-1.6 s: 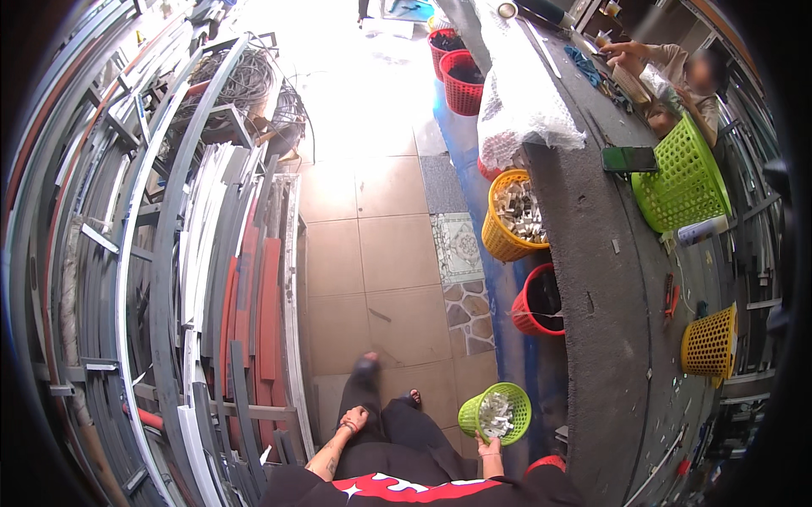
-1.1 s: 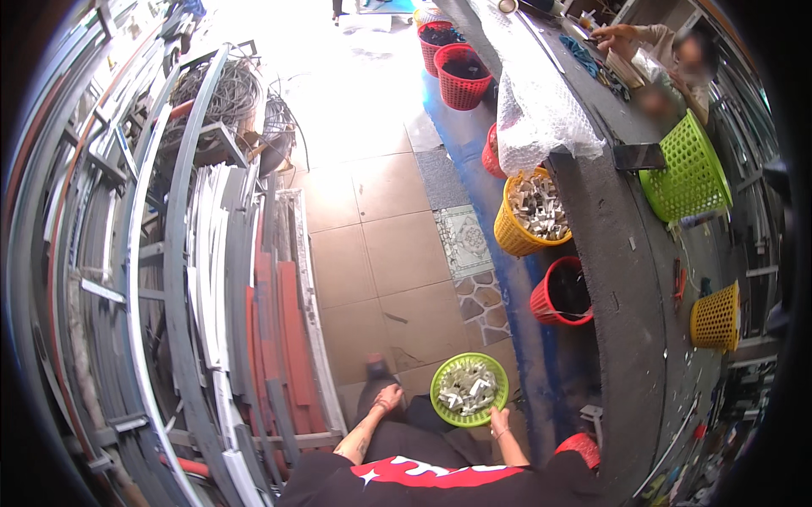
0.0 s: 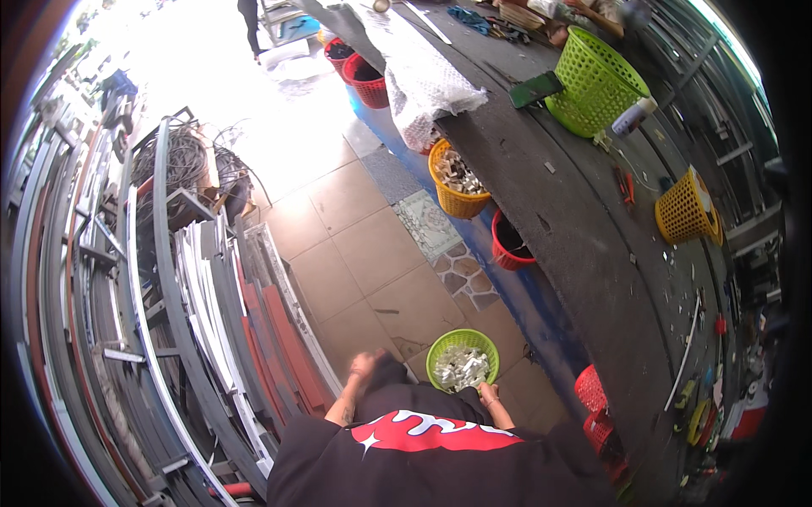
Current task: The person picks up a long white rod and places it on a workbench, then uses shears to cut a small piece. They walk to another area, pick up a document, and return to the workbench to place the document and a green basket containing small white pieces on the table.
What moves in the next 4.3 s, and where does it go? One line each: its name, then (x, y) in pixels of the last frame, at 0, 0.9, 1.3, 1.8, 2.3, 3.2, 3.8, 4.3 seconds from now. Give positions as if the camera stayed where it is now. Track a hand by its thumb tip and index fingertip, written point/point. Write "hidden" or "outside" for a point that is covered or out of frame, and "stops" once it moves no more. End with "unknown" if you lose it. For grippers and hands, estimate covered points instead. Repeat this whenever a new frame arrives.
small green basket of white pieces: (462, 363) (369, 241) (324, 99) outside outside (493, 1) stops
left hand: (373, 357)/(371, 359) (330, 294)/(335, 297) (308, 224)/(312, 229) (306, 150)/(308, 154) (341, 30)/(348, 34) outside outside/(468, 0) outside/(472, 1)
right hand: (478, 385)/(482, 386) (401, 241)/(407, 249) (361, 92)/(362, 96) (429, 2)/(436, 6) outside (525, 8)/(540, 11) stops

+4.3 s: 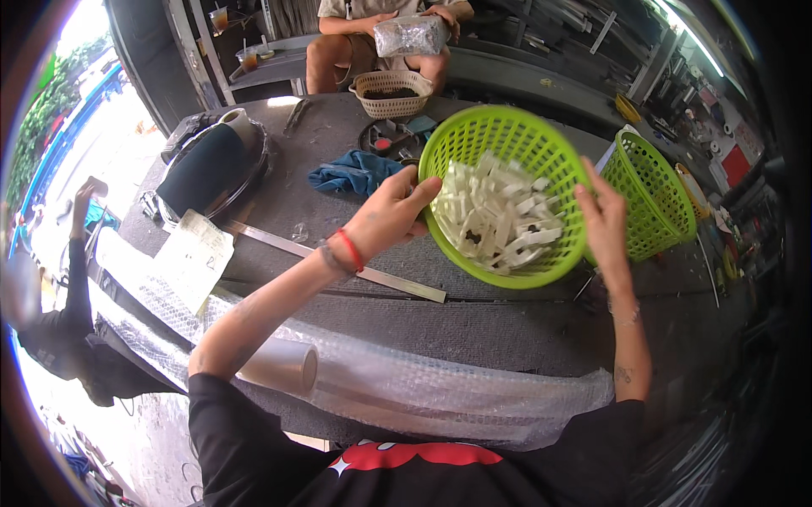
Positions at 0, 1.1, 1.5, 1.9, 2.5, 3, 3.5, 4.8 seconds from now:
small green basket of white pieces: (505, 198) (501, 167) (496, 164) (494, 158) (495, 132) (485, 136) (472, 179) (501, 155)
left hand: (438, 184)/(434, 197) (437, 143)/(431, 163) (439, 132)/(434, 148) (440, 129)/(430, 144) (434, 101)/(431, 110) (432, 100)/(425, 112) (420, 146)/(419, 155) (390, 117)/(388, 134)
right hand: (575, 185)/(582, 156) (564, 174)/(571, 152) (561, 165)/(566, 144) (556, 164)/(564, 141) (554, 144)/(562, 127) (549, 142)/(554, 123) (555, 201)/(554, 190) (552, 170)/(538, 173)

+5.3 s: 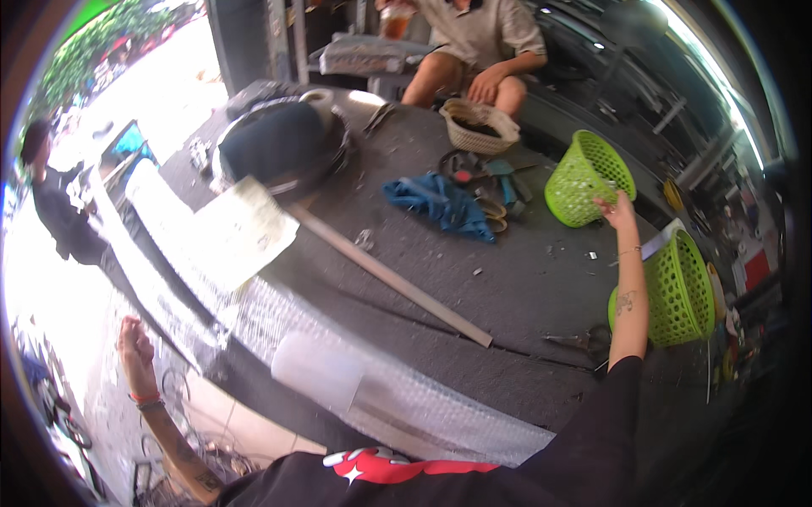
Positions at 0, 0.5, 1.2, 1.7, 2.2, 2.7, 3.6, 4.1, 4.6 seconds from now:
yellow paper document: (237, 233) (237, 233) (237, 233) (237, 233) (237, 233) (237, 233) (206, 401) (257, 429) (388, 410)
left hand: (129, 321)/(135, 319) (150, 474)/(157, 476) (168, 443)/(169, 445) (208, 462)/(201, 453) (181, 370)/(181, 365) (196, 404)/(195, 404) (203, 431)/(222, 420) (255, 438)/(277, 432) (371, 430)/(378, 418)
right hand: (615, 187)/(604, 190) (621, 168)/(613, 182) (268, 475)/(267, 454) (270, 431)/(274, 422) (203, 348)/(192, 306) (186, 322)/(196, 283) (223, 460)/(212, 444) (460, 457)/(491, 423) (490, 430)/(504, 395)

